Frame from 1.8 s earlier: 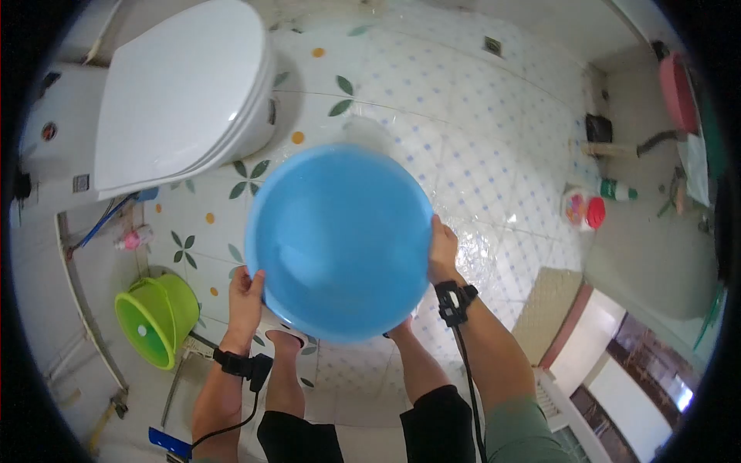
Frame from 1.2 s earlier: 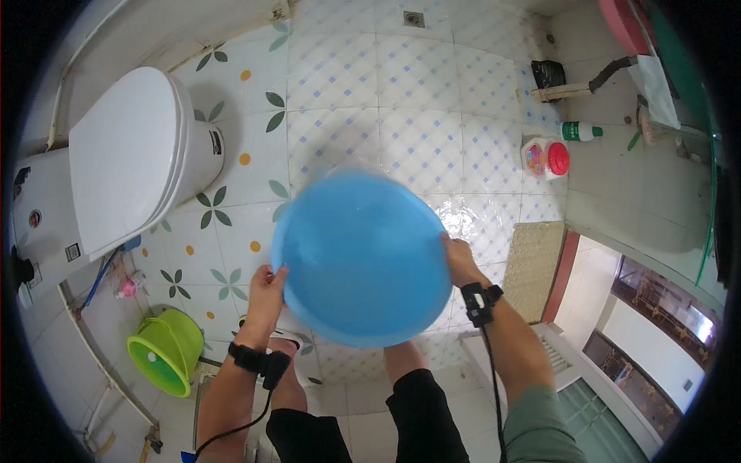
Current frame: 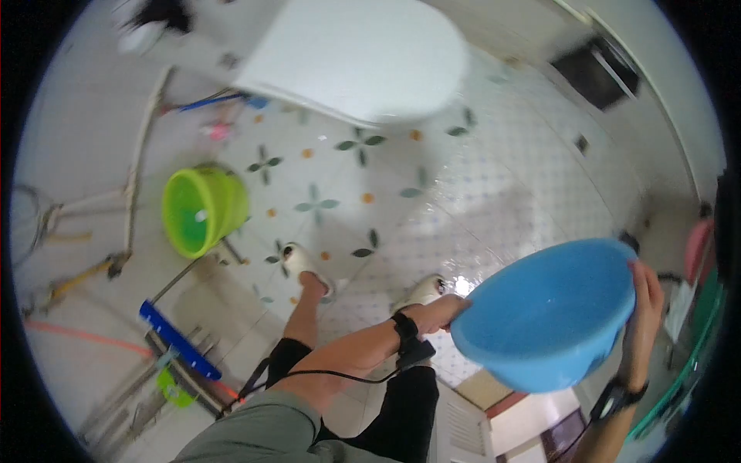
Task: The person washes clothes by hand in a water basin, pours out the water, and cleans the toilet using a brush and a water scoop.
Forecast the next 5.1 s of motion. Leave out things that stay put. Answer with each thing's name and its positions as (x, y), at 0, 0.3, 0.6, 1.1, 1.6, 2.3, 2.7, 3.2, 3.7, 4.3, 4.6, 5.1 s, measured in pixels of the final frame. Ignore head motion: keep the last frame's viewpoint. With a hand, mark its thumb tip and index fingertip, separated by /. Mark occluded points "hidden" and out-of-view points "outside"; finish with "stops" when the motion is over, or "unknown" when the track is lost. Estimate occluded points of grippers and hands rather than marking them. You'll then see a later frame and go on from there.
blue plastic basin: (546, 315) (330, 306) (178, 250) (159, 228) (164, 220) (165, 223) (165, 223) (165, 223) (166, 227) (173, 273) (181, 283) (185, 285)
left hand: (473, 303)/(472, 312) (271, 288)/(287, 282) (161, 287)/(172, 282) (167, 270)/(175, 269) (170, 264)/(174, 266) (158, 267)/(168, 273) (182, 276)/(190, 278) (171, 265)/(188, 266) (180, 267)/(187, 265) (192, 326)/(202, 325) (199, 335)/(211, 335) (202, 339)/(214, 339)
right hand: (638, 269)/(627, 268) (479, 390)/(532, 324) (204, 267)/(218, 246) (161, 230)/(177, 213) (161, 233)/(173, 224) (57, 231)/(59, 221) (40, 244)/(39, 227) (44, 227)/(52, 216) (152, 186)/(162, 183) (177, 212)/(180, 204) (177, 210)/(176, 202) (194, 203)/(191, 198)

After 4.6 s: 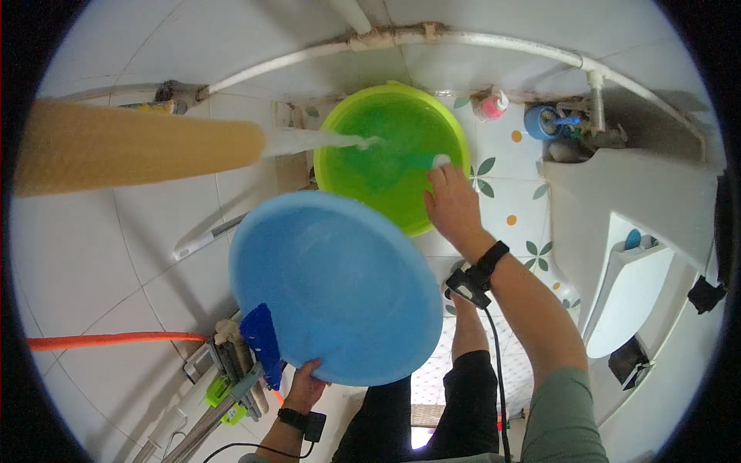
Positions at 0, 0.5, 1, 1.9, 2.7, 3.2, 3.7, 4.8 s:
blue plastic basin: (336, 288) (327, 280) (331, 284) (347, 279) (375, 273) (383, 274) (380, 272) (385, 192)
green water scoop: (388, 156) (381, 155) (413, 159) (517, 269) (485, 271) (484, 268) (481, 274) (525, 242)
left hand: (320, 362)/(320, 350) (313, 359)/(310, 345) (314, 358)/(314, 347) (321, 358)/(321, 343) (330, 356)/(323, 339) (340, 356)/(335, 337) (334, 354)/(329, 337) (339, 276)/(338, 275)
right hand: (426, 193)/(431, 176) (428, 179)/(423, 159) (446, 201)/(459, 199) (561, 314)/(563, 304) (515, 322)/(518, 316) (508, 324)/(515, 314) (501, 331)/(511, 318) (528, 322)/(543, 302)

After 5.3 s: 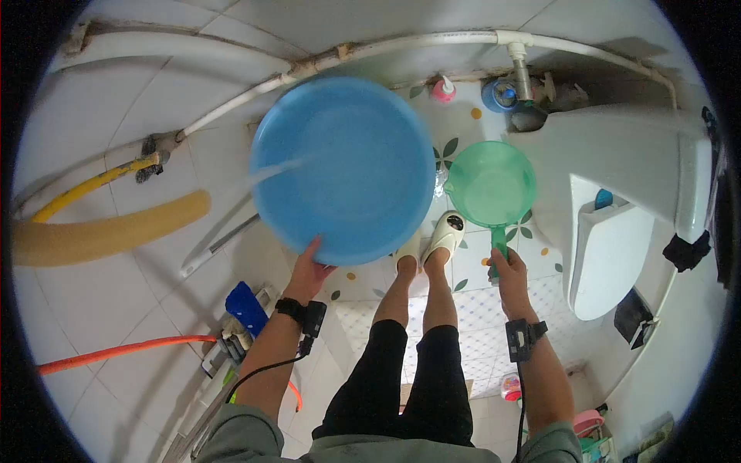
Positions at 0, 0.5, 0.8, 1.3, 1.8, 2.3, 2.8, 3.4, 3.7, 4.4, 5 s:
blue plastic basin: (343, 171) (324, 201) (322, 196) (351, 178) (346, 171) (337, 183) stops
green water scoop: (491, 185) (461, 167) (471, 162) (470, 144) (477, 145) stops
left hand: (322, 241)/(324, 236) (296, 281)/(301, 272) (302, 280)/(302, 270) (325, 253)/(325, 245) (323, 246)/(320, 236) (307, 262)/(302, 256) (320, 408)/(314, 376) outside/(372, 444) outside outside unknown
right hand: (495, 253)/(491, 251) (490, 255)/(495, 235) (489, 244)/(493, 232) (464, 179)/(460, 181) (449, 227)/(453, 215) (475, 310)/(477, 293) (521, 459)/(523, 443) outside outside (550, 451)/(552, 440) outside

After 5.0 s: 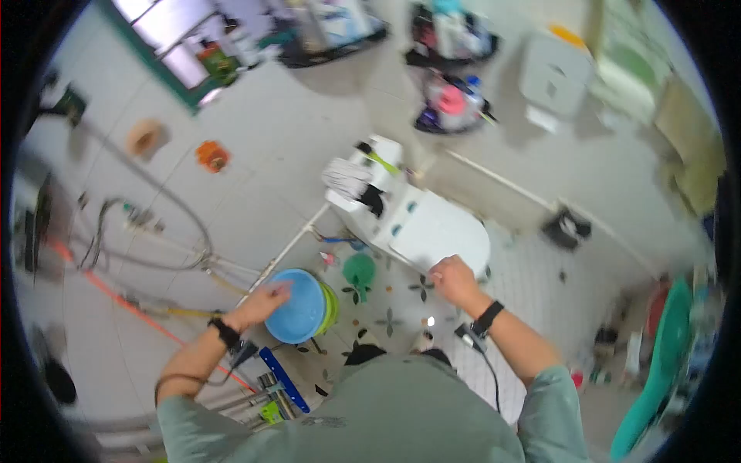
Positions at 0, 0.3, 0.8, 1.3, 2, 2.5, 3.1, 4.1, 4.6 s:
left hand: (289, 297)/(291, 286) (285, 240)/(287, 226) (285, 234)/(285, 219) (231, 248)/(257, 224) (280, 171)/(292, 166) (368, 215)/(373, 211) (300, 302)/(307, 300) (271, 315)/(277, 316) (288, 323)/(295, 322)
right hand: (436, 279)/(434, 275) (215, 330)/(204, 321) (156, 387)/(144, 384) outside (450, 220)/(452, 219) (438, 185)/(434, 187) (406, 265)/(406, 273) (345, 200)/(346, 171) (348, 194)/(343, 167)

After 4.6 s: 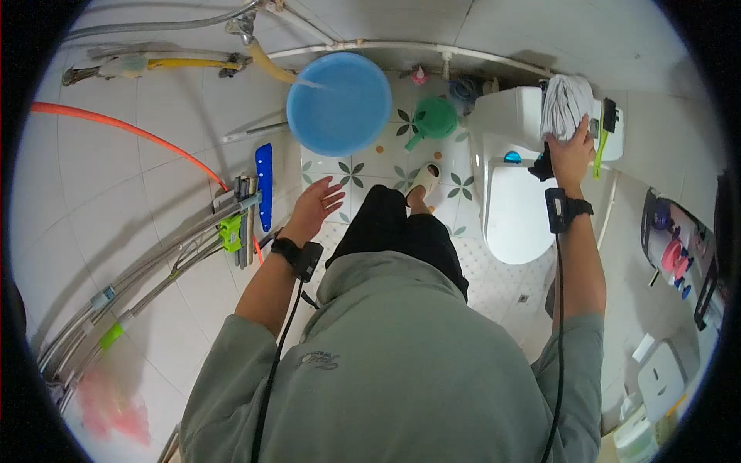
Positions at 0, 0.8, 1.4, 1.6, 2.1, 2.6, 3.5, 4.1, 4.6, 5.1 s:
white garment: (567, 106) (572, 107) (344, 90) (349, 84) (343, 100) (344, 97) (342, 84) (350, 94) (345, 80) (345, 97)
black socks: (543, 164) (538, 151) (328, 118) (329, 102) (326, 114) (321, 101) (328, 110) (333, 101) (338, 93) (338, 93)
left hand: (323, 183)/(332, 179) (329, 173)/(336, 171) (317, 101)/(319, 99) (330, 101)/(328, 96) (337, 108)/(334, 105) (329, 100)/(344, 101) (320, 104)/(313, 100) (329, 94)/(344, 96) (323, 103)/(319, 101) (328, 93)/(343, 97)
right hand: (552, 137)/(587, 116) (555, 137)/(562, 124) (346, 102)/(353, 90) (340, 104)/(342, 90) (348, 108)/(352, 102) (340, 101)/(343, 106) (346, 98)/(350, 83) (337, 102)/(339, 101) (354, 91)/(357, 82) (331, 113)/(336, 108)

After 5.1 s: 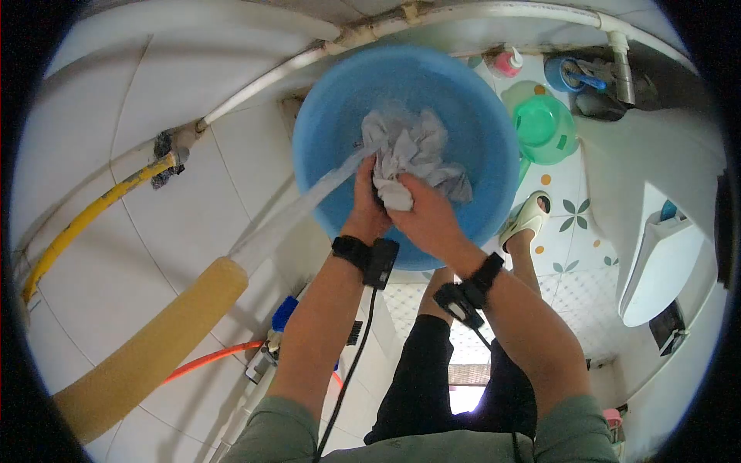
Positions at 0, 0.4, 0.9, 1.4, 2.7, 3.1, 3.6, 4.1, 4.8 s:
white garment: (410, 153) (416, 110) (420, 131) stops
black socks: (401, 173) (401, 173) (382, 179) (373, 193) (393, 187) (402, 157) (401, 191) (410, 205) (398, 179)
left hand: (370, 151)/(402, 148) (366, 192)/(361, 180) (371, 191)/(393, 180) (348, 177)/(352, 166) (355, 162)/(390, 160) (375, 191)/(385, 180) (389, 197)/(399, 186) (390, 198)/(404, 195) (381, 203)/(393, 193)
right hand: (391, 204)/(397, 183) (417, 146)/(410, 128) (374, 199)/(372, 185) (392, 196)/(392, 189) (374, 203)/(381, 187) (405, 157)/(422, 130) (403, 171)/(403, 156) (411, 185)/(412, 175) (404, 154)/(415, 152)

